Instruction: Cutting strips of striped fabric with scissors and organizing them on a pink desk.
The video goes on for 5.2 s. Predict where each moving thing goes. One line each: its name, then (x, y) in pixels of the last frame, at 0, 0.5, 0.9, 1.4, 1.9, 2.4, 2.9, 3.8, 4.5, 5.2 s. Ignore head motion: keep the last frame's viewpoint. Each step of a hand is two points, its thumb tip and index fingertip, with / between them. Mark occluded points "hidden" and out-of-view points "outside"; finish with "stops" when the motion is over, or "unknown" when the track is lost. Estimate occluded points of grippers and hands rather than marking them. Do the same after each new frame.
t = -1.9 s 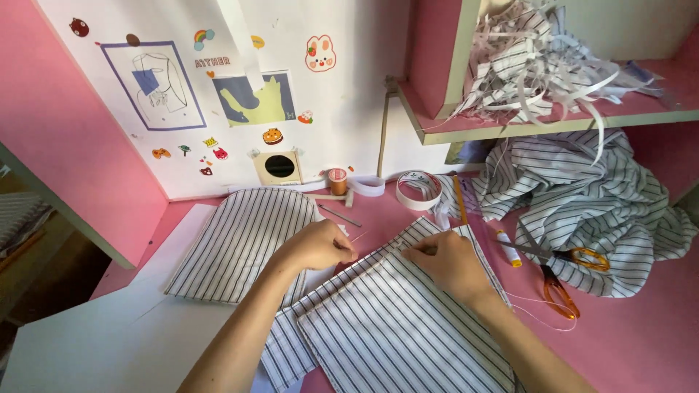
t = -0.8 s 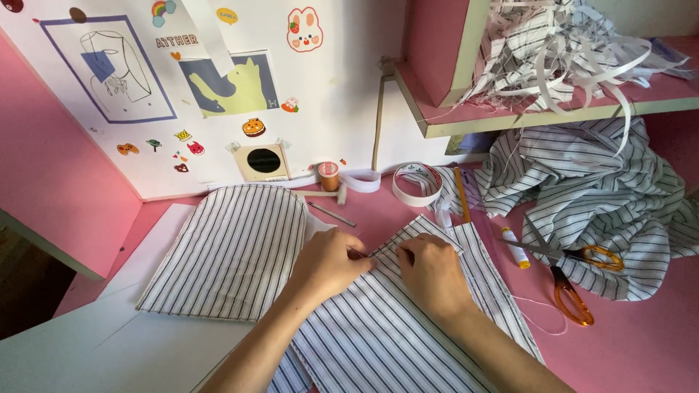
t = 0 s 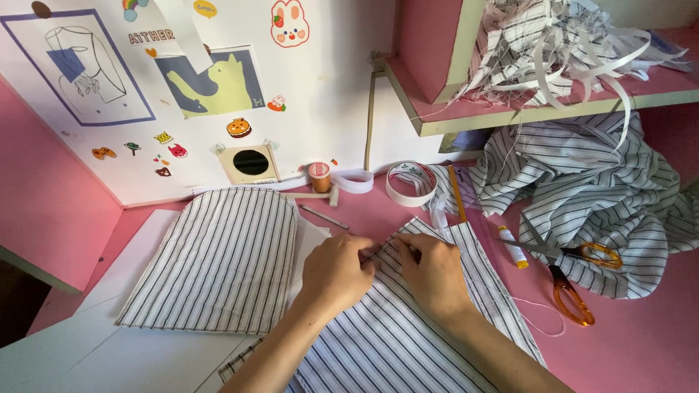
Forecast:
rounded striped fabric panel: (393, 333) (398, 331) (398, 330) (395, 332) (394, 332) (396, 333) (403, 338) (398, 325) (395, 306) (393, 308)
long striped fabric strip: (377, 253) (382, 250) (384, 246) (384, 248) (381, 249) (381, 250) (381, 253) (384, 247) (384, 244) (389, 240)
left hand: (373, 260)/(374, 260) (372, 261)/(381, 254) (373, 263)/(379, 258) (372, 267)/(382, 259) (373, 261)/(372, 243) (372, 262)/(374, 246) (372, 262)/(373, 248) (373, 258)/(375, 247) (382, 258)/(380, 240) (377, 257)/(384, 244)
right hand: (399, 245)/(393, 238) (408, 240)/(404, 241) (404, 245)/(401, 245) (404, 242)/(398, 248) (407, 244)/(400, 246) (402, 248)/(396, 250) (413, 239)/(410, 243) (414, 243)/(409, 250) (411, 243)/(408, 248) (407, 249)/(400, 255)

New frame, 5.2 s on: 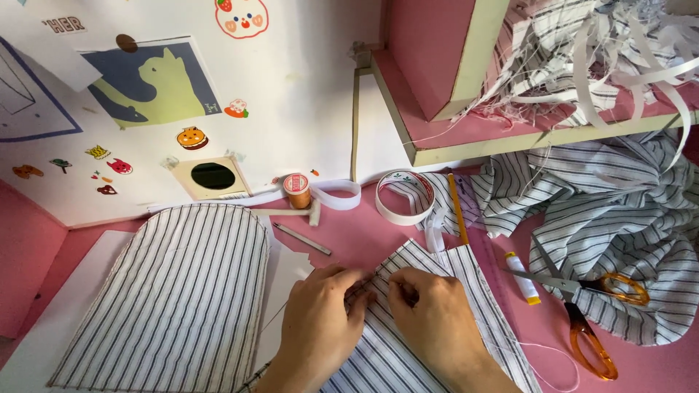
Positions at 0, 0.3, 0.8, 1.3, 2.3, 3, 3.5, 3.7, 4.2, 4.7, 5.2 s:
rounded striped fabric panel: (380, 360) (379, 362) (379, 375) (382, 376) (399, 374) (399, 361) (398, 380) (396, 388) (399, 384) (407, 383) (418, 389)
long striped fabric strip: (377, 273) (376, 273) (418, 260) (383, 266) (411, 297) (418, 289) (420, 293) (421, 295) (398, 272) (414, 266) (422, 265)
left hand: (362, 295)/(370, 277) (362, 295)/(370, 281) (360, 296)/(369, 288) (360, 295)/(368, 294) (378, 301)/(371, 299) (369, 305)/(383, 255) (383, 310)/(376, 294) (379, 309)/(375, 298) (360, 291)/(362, 299) (373, 289)/(379, 287) (386, 295)/(388, 289)
right hand: (397, 286)/(389, 293) (397, 284)/(390, 288) (405, 295)/(391, 276) (400, 280)/(395, 288) (371, 205)/(366, 217) unknown

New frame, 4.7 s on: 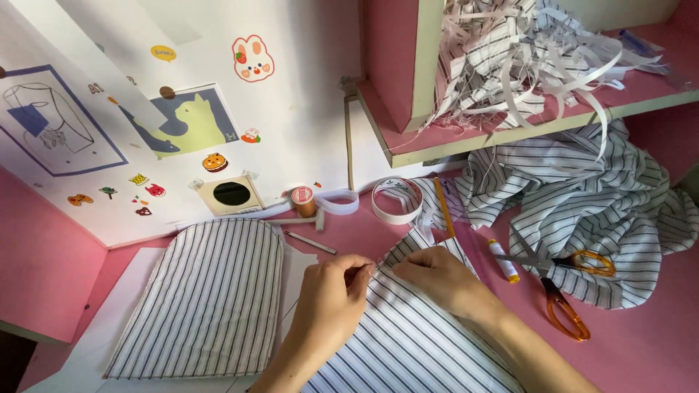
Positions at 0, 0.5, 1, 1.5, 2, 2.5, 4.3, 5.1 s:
rounded striped fabric panel: (402, 344) (411, 346) (410, 346) (410, 347) (409, 348) (408, 347) (393, 365) (274, 257)
long striped fabric strip: (402, 249) (408, 247) (414, 247) (415, 248) (414, 248) (411, 250) outside (336, 392)
sewing needle with white thread: (378, 264) (384, 269) (387, 269) (388, 271) (388, 274) (387, 277) hidden (394, 277)
left hand: (369, 269)/(374, 268) (379, 272)/(381, 268) (381, 270)/(385, 268) (384, 280)/(388, 268) (384, 274)/(386, 265) (387, 286)/(387, 277) outside (200, 276)/(217, 287)
right hand: (394, 270)/(424, 281) (395, 267)/(425, 283) (402, 266)/(416, 285) (400, 268)/(409, 279) (403, 269)/(413, 283) (399, 271)/(414, 283) (390, 276)/(424, 291) (390, 297)/(408, 292)

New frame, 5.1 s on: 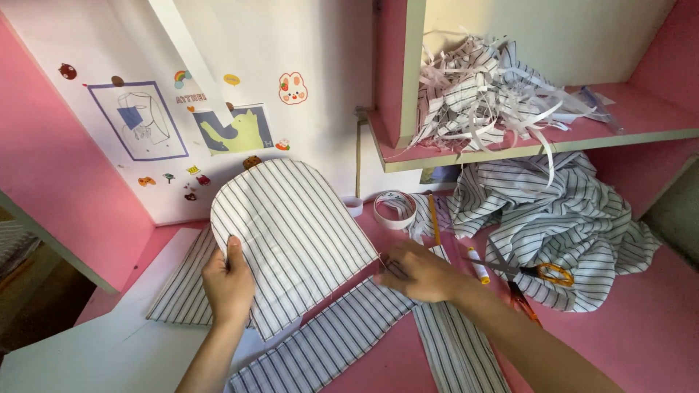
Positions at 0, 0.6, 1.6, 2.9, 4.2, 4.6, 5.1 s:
rounded striped fabric panel: (289, 240) (303, 258) (307, 258) (276, 268) (307, 256) (350, 267) (342, 262)
long striped fabric strip: (328, 338) (358, 341) stops
sewing needle with white thread: (382, 260) (391, 259) (386, 258) (610, 173) (481, 269) (440, 259) (466, 243)
left hand: (232, 245)/(243, 258) (251, 252)/(251, 283) (285, 250)/(262, 262) (237, 254)/(233, 240) (260, 235)/(265, 245) (305, 242)/(304, 256) (302, 249)/(303, 255)
right hand: (377, 274)/(393, 274) (394, 249)/(408, 258) (388, 261)/(413, 264) (675, 88)/outside (454, 304)/(451, 278) (429, 280)/(428, 280) (457, 243)/(448, 241)

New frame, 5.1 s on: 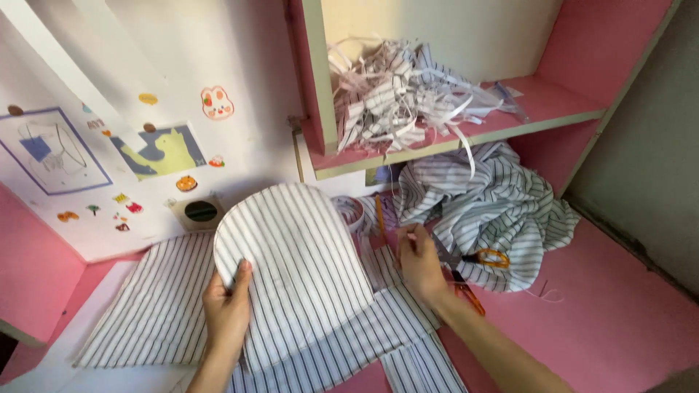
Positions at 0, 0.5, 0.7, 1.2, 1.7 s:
rounded striped fabric panel: (291, 271) (290, 263) (290, 266) (297, 270) (297, 256)
sewing needle with white thread: (411, 236) (380, 248) (376, 273) stops
left hand: (247, 264)/(250, 270) (275, 287)/(253, 256) (276, 285)/(261, 263) (294, 291)/(231, 235) (280, 284)/(224, 229)
right hand: (403, 237)/(394, 237) (387, 254)/(380, 252) (380, 278)/(373, 276) (384, 276)/(386, 282) (388, 275)/(387, 285)

